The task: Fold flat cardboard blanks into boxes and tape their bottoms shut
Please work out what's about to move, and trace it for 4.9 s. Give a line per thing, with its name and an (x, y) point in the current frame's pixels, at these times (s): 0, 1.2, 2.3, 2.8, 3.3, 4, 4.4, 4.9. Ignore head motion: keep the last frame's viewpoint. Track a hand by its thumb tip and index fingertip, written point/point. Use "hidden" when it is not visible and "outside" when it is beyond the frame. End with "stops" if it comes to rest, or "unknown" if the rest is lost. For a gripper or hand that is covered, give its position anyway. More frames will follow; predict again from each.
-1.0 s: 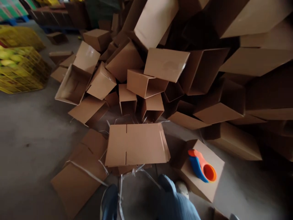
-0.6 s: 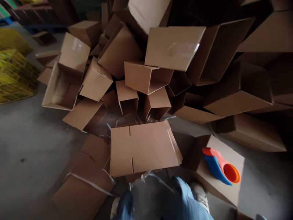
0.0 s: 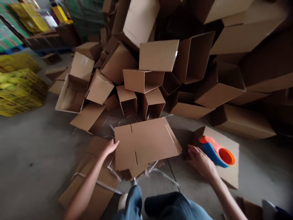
brown cardboard box blank: (145, 142) (147, 142) (147, 135) (148, 132) (145, 131) (145, 132) (148, 131) (148, 132)
left hand: (119, 140)/(117, 140) (109, 143)/(112, 144) (113, 139)/(104, 131) (128, 147)/(125, 143) (111, 124)/(113, 121) (122, 123)/(122, 122) (126, 123)/(120, 118) (131, 127)/(128, 124)
right hand: (190, 151)/(186, 148) (184, 131)/(185, 134) (177, 123)/(176, 129) (163, 112)/(164, 119) (159, 109)/(158, 113) (171, 103)/(166, 103) (177, 113)/(179, 102) (166, 124)/(164, 115)

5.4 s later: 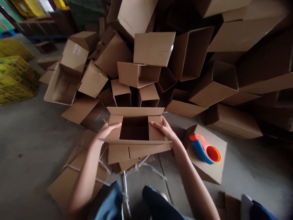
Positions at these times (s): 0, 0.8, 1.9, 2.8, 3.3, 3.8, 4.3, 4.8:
left hand: (122, 123)/(119, 119) (122, 122)/(118, 119) (121, 121)/(118, 118) (122, 122)/(118, 118) (118, 119)/(117, 118) (109, 116)/(116, 117) (103, 106)/(110, 105) (120, 104)/(112, 110)
right hand: (151, 121)/(154, 117) (159, 118)/(161, 119) (133, 139)/(148, 134) (134, 139)/(149, 140) (135, 134)/(150, 138) (134, 125)/(147, 132) (134, 126)/(137, 121) (135, 124)/(143, 112)

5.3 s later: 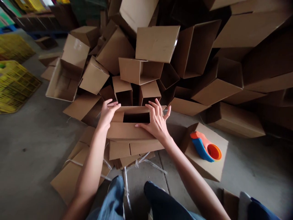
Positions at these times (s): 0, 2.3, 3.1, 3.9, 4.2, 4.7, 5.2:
brown cardboard box blank: (136, 124) (65, 143) (69, 149) (71, 148) (70, 148) (72, 147) (73, 147)
left hand: (120, 103)/(113, 99) (42, 139)/(48, 138) (52, 147)/(53, 147) (53, 146)/(54, 145) (56, 146)/(56, 146) (69, 132)/(75, 131) (74, 131)/(78, 134)
right hand: (136, 120)/(145, 104) (91, 127)/(101, 121) (91, 133)/(93, 128) (89, 132)/(92, 128) (74, 135)/(77, 129) (78, 135)/(79, 131) (77, 135)/(79, 129)

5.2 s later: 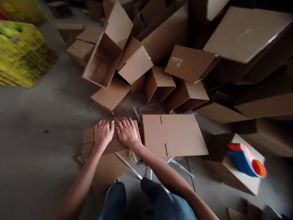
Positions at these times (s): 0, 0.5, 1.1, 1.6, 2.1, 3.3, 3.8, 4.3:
brown cardboard box blank: (111, 139) (110, 140) (114, 143) (111, 145) (170, 121) (179, 129) stops
left hand: (113, 122)/(112, 125) (113, 122)/(111, 126) (118, 125)/(117, 128) unknown
right hand: (117, 127)/(116, 120) (117, 127)/(118, 121) (134, 138)/(141, 126) (139, 135)/(141, 126) (230, 119)/(209, 113) (220, 134)/(209, 131) (215, 133)/(209, 128) (214, 132)/(205, 126)

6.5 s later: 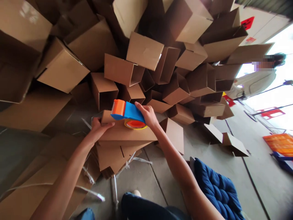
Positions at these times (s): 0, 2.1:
brown cardboard box blank: (126, 130) (122, 137)
blue and orange tape dispenser: (130, 114) (115, 123)
left hand: (115, 123)/(104, 119) (99, 122)/(95, 126)
right hand: (134, 101)/(146, 113) (120, 110)/(134, 119)

